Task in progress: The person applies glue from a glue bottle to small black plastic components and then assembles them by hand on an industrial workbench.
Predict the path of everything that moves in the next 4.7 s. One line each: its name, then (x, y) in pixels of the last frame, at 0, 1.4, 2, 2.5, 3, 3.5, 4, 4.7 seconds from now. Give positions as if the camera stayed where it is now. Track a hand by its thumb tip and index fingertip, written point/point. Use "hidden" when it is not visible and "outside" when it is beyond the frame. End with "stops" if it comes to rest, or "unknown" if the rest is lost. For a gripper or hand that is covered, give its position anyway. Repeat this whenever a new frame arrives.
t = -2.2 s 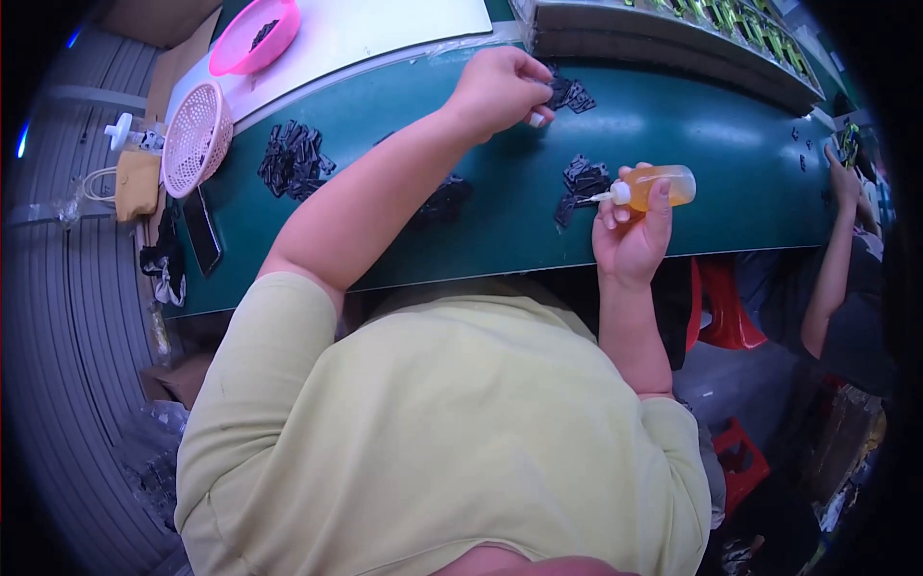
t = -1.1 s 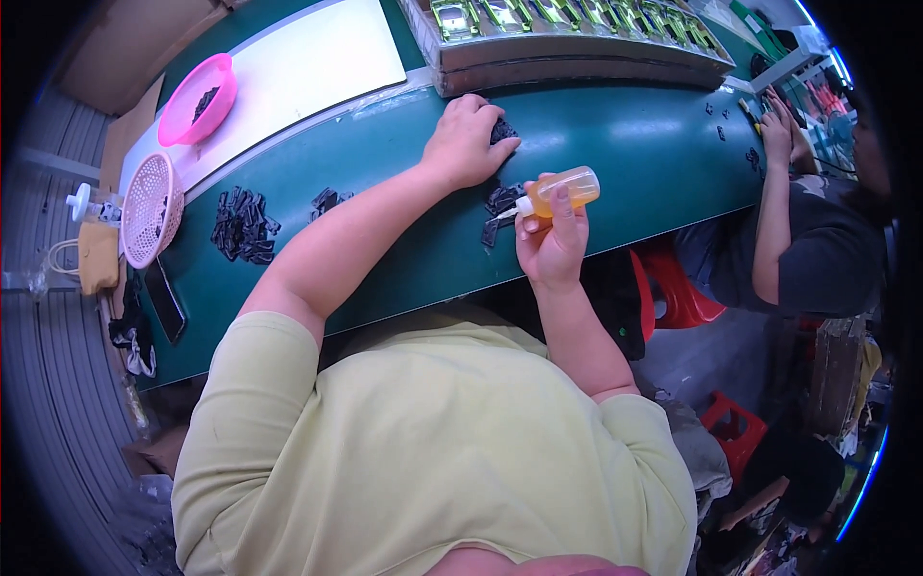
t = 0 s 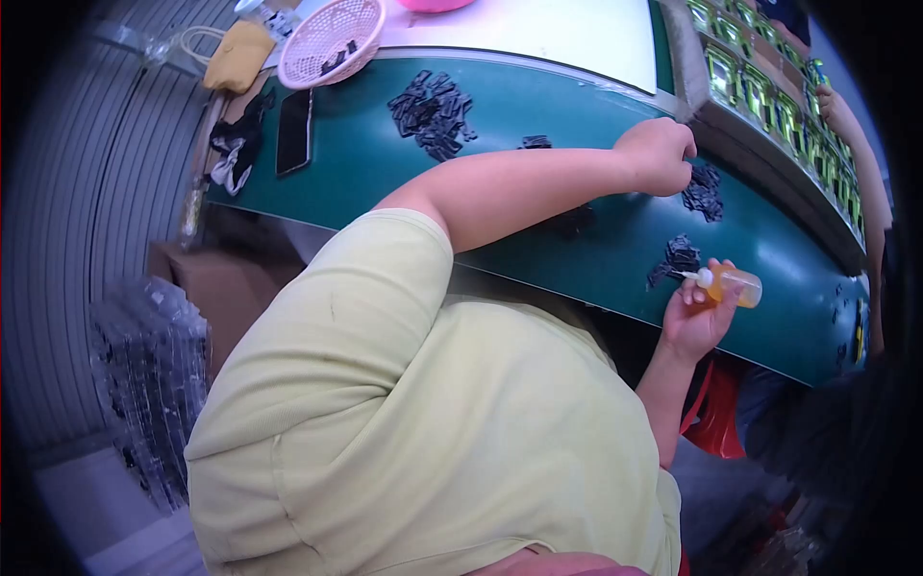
glue bottle with amber liquid: (730, 285) (711, 297) (709, 293) (704, 300) (701, 297) (723, 298) stops
small black plastic piece: hidden (642, 263) (641, 264) (640, 265) (657, 238) (670, 213) (678, 159) (678, 159)
left hand: (676, 167)/(679, 158) (640, 263)/(642, 255) unknown
right hand: (738, 287)/(726, 262) (704, 286)/(717, 275) (699, 280)/(709, 273) (696, 294)/(705, 277) (686, 288)/(701, 275) (724, 293)/(724, 278) (728, 298)/(727, 277) (723, 292)/(724, 277)

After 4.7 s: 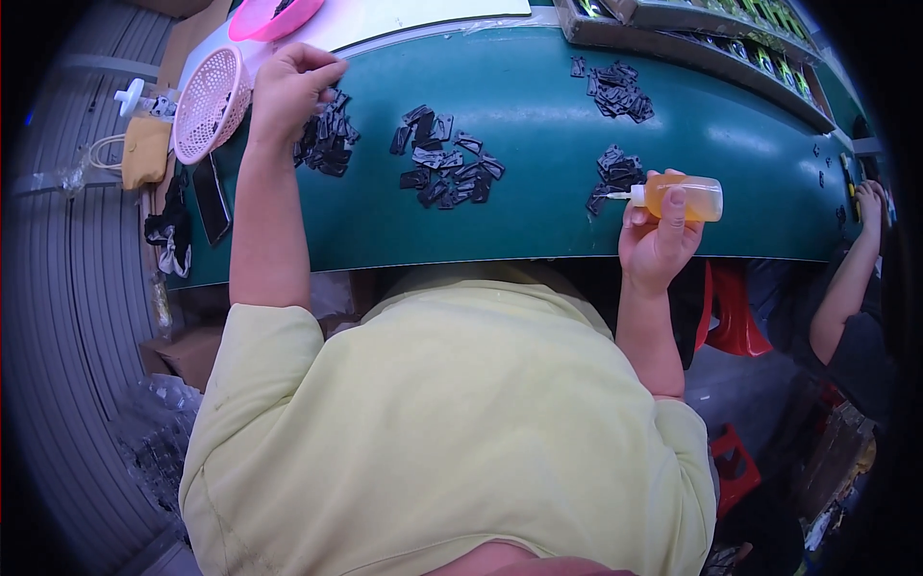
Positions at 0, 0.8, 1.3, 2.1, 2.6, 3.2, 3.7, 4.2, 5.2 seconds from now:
glue bottle with amber liquid: (681, 197) (665, 203) (656, 197) (651, 207) (652, 202) (689, 196) (683, 191) (680, 190) (667, 196)
left hand: (346, 70)/(339, 66) (572, 201)/(574, 187) (571, 200)/(574, 190) unknown
right hand: (678, 193)/(675, 176) (650, 192)/(655, 179) (639, 189)/(649, 177) (633, 204)/(642, 182) (631, 201)/(641, 182) (689, 195)/(679, 173) (683, 188)/(678, 170) (682, 189)/(672, 168) (656, 187)/(660, 175)

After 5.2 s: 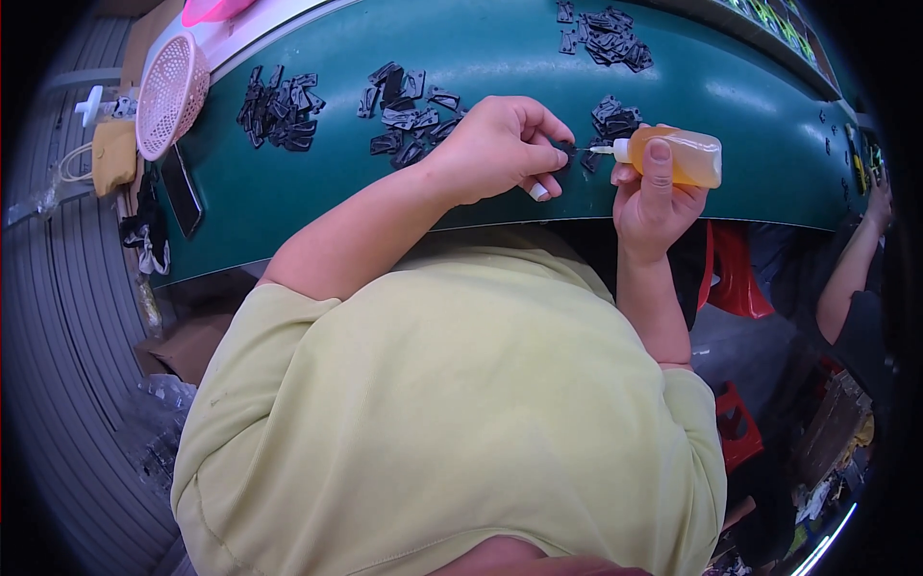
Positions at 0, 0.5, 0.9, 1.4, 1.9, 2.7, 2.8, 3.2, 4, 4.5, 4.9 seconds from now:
glue bottle with amber liquid: (674, 156) (668, 154) (673, 152) (654, 160) (650, 154) (689, 154) (688, 150) (682, 147) (692, 147) (679, 149) (676, 148)
small black plastic piece: hidden hidden hidden hidden hidden hidden hidden (310, 67) (572, 132) (572, 143) (572, 144)
left hand: (565, 156)/(565, 145) (564, 158)/(565, 147) (562, 156)/(563, 145) (565, 147)/(565, 144) (565, 147)/(566, 141) (496, 45)/(495, 37) (447, 48)/(442, 36) (312, 76)/(304, 64) (567, 134)/(569, 123) (569, 142)/(574, 132) unknown
right hand: (661, 145)/(664, 132) (650, 143)/(657, 132) (659, 141)/(665, 130) (634, 158)/(639, 138) (626, 151)/(638, 132) (688, 149)/(679, 128) (688, 147)/(678, 125) (681, 142)/(673, 123) (696, 145)/(684, 124) (667, 138)/(672, 125) (666, 139)/(668, 123)

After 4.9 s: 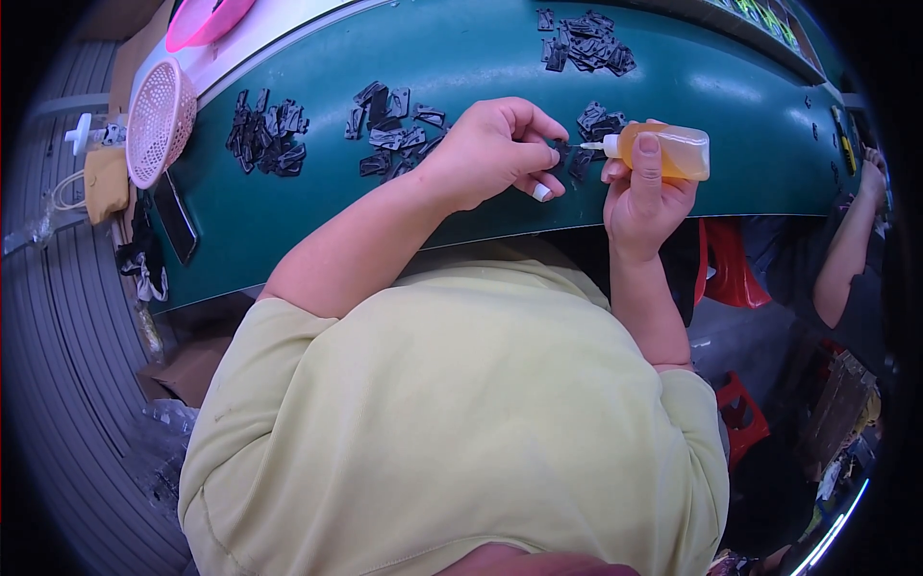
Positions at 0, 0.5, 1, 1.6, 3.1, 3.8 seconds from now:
small black plastic piece: hidden hidden hidden hidden (382, 70) (555, 156)
right hand: (651, 141)/(653, 125) (662, 149)/(665, 134) (630, 159)/(634, 137) (666, 146)/(662, 133) (669, 145)/(663, 131) (644, 146)/(648, 132)

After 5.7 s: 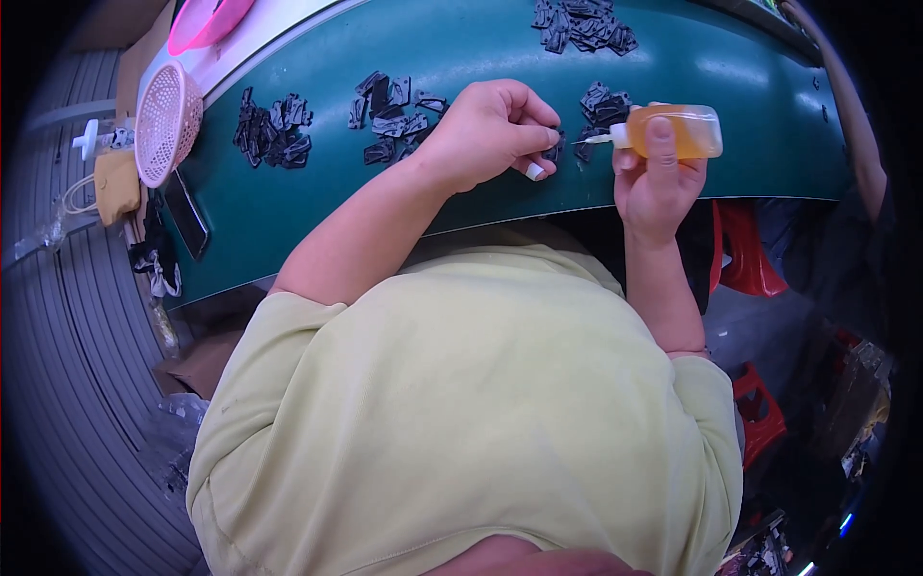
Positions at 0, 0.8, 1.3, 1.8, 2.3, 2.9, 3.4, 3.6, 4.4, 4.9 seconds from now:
glue bottle with amber liquid: (672, 131) (684, 133) (685, 129) (689, 131) (678, 135) (665, 137) (660, 145) (657, 145) (685, 135) (691, 129)
small black plastic piece: hidden hidden hidden (547, 124) (566, 137) (566, 142) (564, 147) (563, 147) (553, 30) hidden
left hand: (557, 135)/(554, 126) (524, 27)/(513, 29) (262, 88)/(250, 91) (532, 115)/(532, 99) (565, 141)/(572, 128) (566, 145)/(570, 132) (567, 134)/(570, 130) (568, 135)/(571, 131) (551, 31)/(545, 26) (461, 120)/(457, 101)
right hand: (641, 130)/(645, 114) (682, 130)/(672, 108) (685, 128)/(671, 106) (697, 129)/(676, 106) (670, 124)/(670, 112) (652, 127)/(657, 116) (648, 144)/(649, 120) (642, 146)/(645, 122) (685, 129)/(673, 113) (696, 127)/(679, 107)

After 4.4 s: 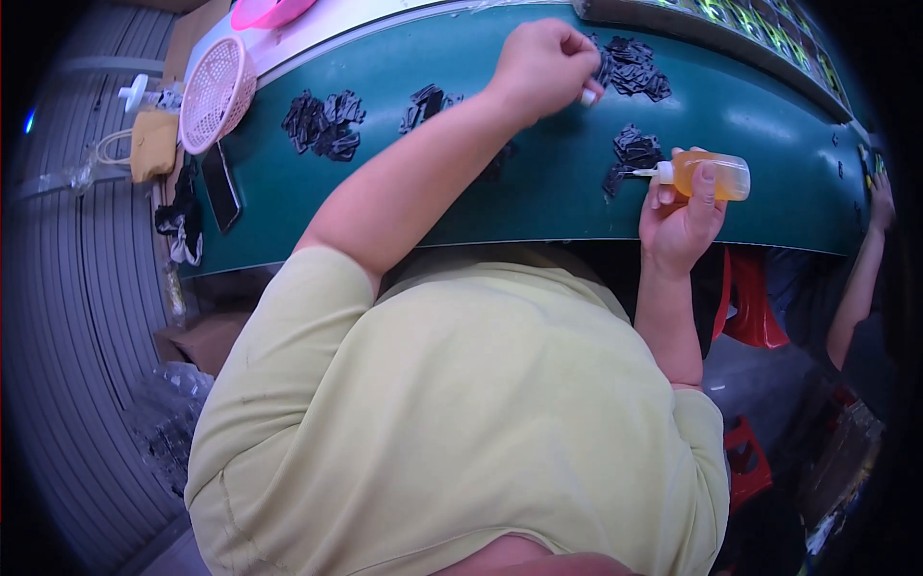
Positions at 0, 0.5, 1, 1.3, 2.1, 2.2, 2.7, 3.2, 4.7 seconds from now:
glue bottle with amber liquid: (708, 176) (714, 171) (724, 202) (709, 204) (685, 207) (697, 207) (686, 212) (680, 211) (750, 213)
small black plastic piece: hidden (507, 139) (606, 191) (599, 187) (597, 193) (599, 193) (595, 196) (596, 196) hidden
left hand: (599, 66)/(594, 61) (506, 137)/(505, 119) (588, 197)/(598, 192) (593, 198)/(601, 174) (594, 203)/(597, 184) (595, 201)/(599, 182) (599, 185)/(600, 175) (599, 185)/(599, 175) (535, 121)/(524, 111)
right hand: (709, 170)/(699, 154) (718, 169)/(706, 150) (728, 201)/(718, 181) (707, 200)/(705, 182) (667, 197)/(675, 184) (678, 198)/(685, 181) (668, 209)/(677, 186) (660, 206)/(670, 187) (763, 216)/(743, 186)

